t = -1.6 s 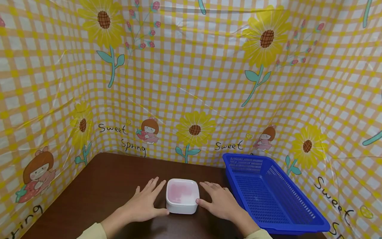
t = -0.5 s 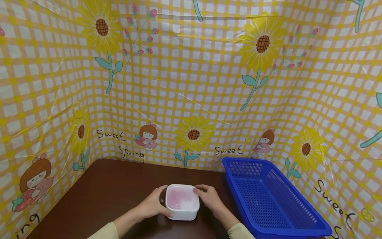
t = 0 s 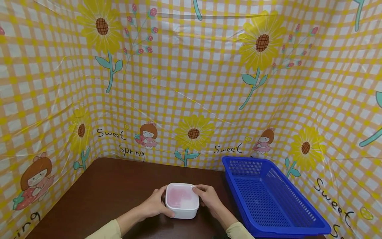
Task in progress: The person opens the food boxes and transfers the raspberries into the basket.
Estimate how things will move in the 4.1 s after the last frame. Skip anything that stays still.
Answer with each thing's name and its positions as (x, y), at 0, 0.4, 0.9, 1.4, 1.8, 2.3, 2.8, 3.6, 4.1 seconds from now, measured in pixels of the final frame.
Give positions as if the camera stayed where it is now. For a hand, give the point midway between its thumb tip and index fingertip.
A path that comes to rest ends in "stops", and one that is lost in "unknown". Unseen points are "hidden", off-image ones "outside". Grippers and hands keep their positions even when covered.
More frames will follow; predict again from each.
right hand: (202, 187) (203, 187) (203, 186) (203, 186) (203, 186) (204, 184) (205, 182) (206, 180) (205, 179)

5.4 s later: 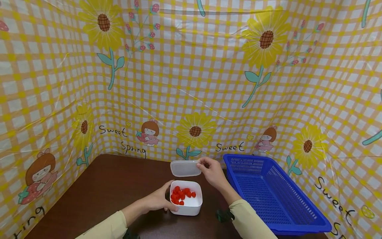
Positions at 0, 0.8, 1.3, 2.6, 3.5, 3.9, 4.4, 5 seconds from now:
right hand: (207, 164) (207, 171) (207, 177) (206, 183) (205, 182) (208, 174) (201, 169) (191, 177)

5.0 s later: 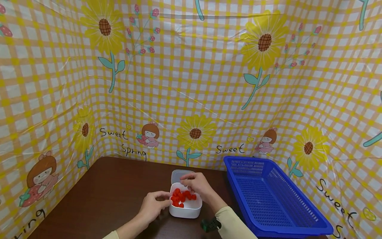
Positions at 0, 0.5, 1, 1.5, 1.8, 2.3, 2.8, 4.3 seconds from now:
right hand: (192, 179) (184, 187) (183, 191) (183, 192) (183, 193) (182, 194) (184, 195) (185, 198)

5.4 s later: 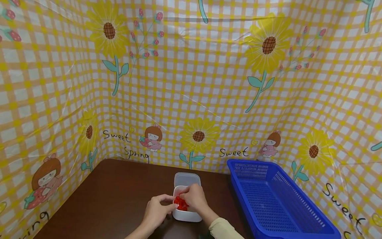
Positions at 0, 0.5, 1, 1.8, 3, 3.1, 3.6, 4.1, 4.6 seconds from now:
red raspberry: hidden hidden (176, 199) (176, 198) (179, 189) (180, 187) (189, 179) (205, 171) (224, 168)
right hand: (191, 194) (190, 196) (188, 196) (188, 195) (191, 187) (193, 186) (200, 178) (216, 170) (234, 166)

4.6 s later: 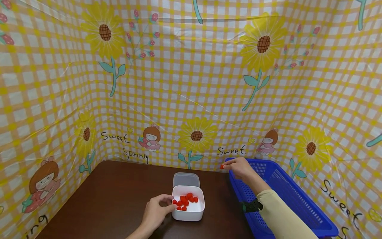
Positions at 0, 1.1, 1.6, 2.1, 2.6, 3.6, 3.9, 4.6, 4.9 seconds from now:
red raspberry: (222, 167) (252, 175) (258, 180) (252, 200) stops
right hand: (232, 165) (265, 175) (269, 179) (270, 180) (251, 170) (220, 170) (214, 176) (202, 188) (201, 191)

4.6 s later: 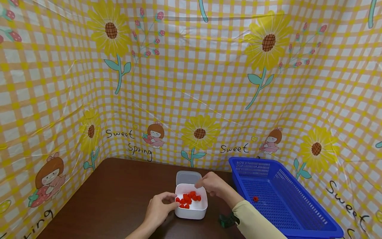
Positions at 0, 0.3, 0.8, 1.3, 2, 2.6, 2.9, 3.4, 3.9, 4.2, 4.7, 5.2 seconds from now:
red raspberry: hidden hidden hidden hidden hidden hidden hidden hidden (179, 197) (179, 197) (179, 194) (182, 189)
right hand: (205, 186) (204, 190) (206, 194) (201, 192) (196, 196) (192, 196) (190, 197) (190, 195) (190, 195) (190, 195) (190, 192) (194, 188)

